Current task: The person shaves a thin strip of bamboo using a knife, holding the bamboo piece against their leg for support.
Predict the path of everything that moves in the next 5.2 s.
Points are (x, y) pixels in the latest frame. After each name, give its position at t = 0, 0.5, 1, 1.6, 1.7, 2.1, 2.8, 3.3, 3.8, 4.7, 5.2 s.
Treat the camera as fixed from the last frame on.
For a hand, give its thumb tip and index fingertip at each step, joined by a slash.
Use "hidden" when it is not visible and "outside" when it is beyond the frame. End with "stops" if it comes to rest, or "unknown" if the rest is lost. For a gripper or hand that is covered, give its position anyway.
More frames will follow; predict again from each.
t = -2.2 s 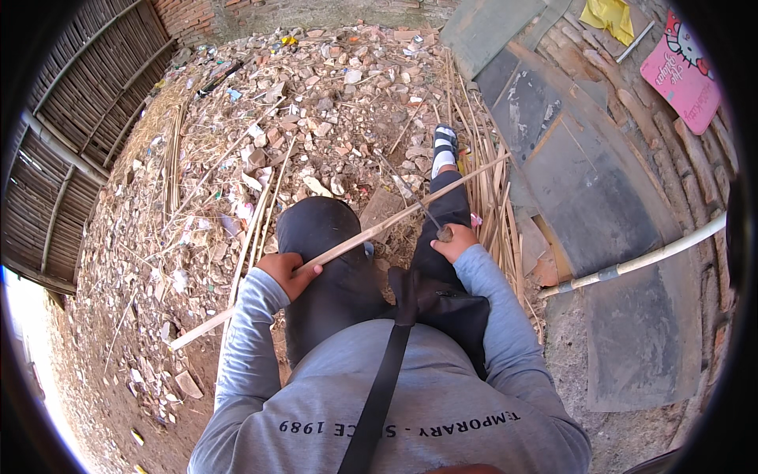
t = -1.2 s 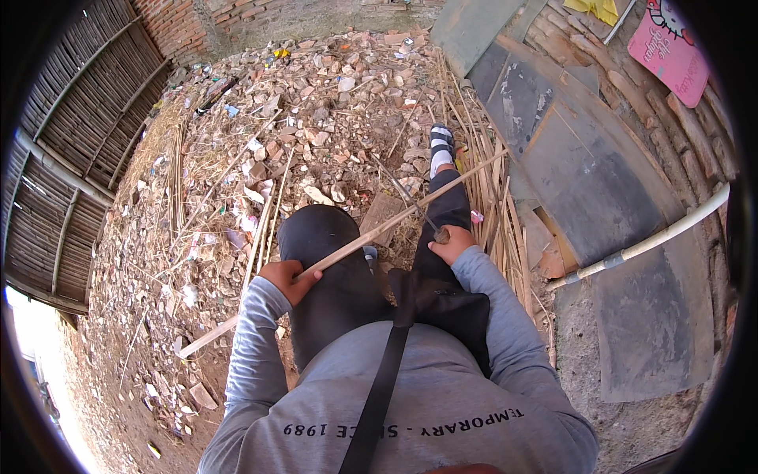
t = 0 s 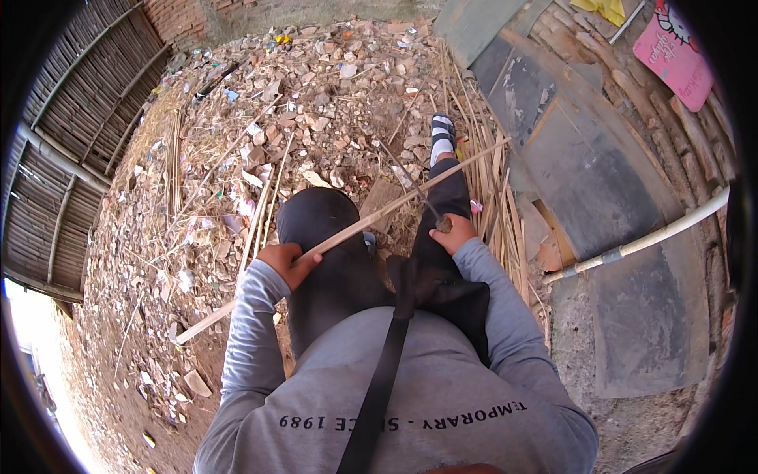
long-bladed knife: (415, 186) (418, 188) (418, 182) (405, 180) (395, 187) (397, 183) (401, 186) (400, 185) (403, 184) (410, 189) (410, 190)

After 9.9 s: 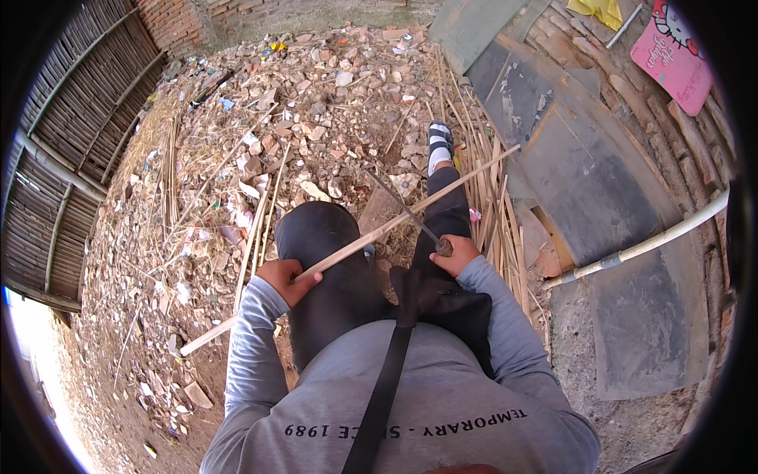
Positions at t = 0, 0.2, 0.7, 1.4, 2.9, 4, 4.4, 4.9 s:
right hand: (432, 257)/(440, 248) (432, 257)/(440, 248) (431, 258)/(440, 249) (431, 257)/(441, 251) (440, 245)/(449, 239) (443, 243)/(452, 234) (440, 247)/(450, 239) (434, 250)/(445, 243)

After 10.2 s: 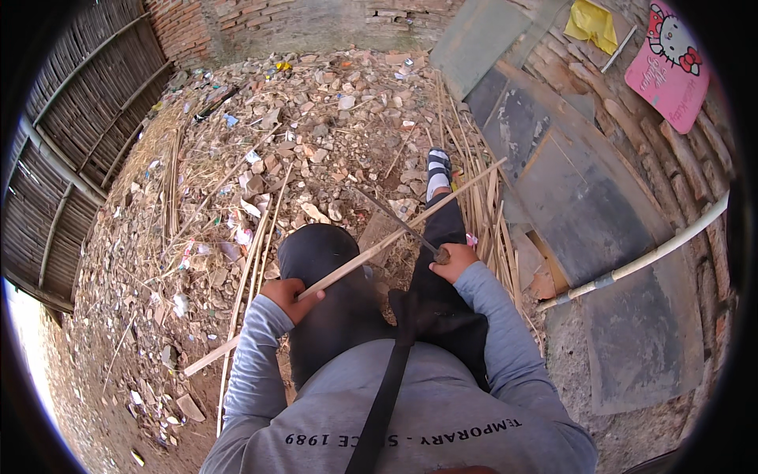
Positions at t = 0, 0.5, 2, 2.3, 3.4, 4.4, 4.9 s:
long thin bamboo strip: (347, 267) (349, 266) (355, 261) (358, 261) (359, 252) (350, 263) (350, 265)

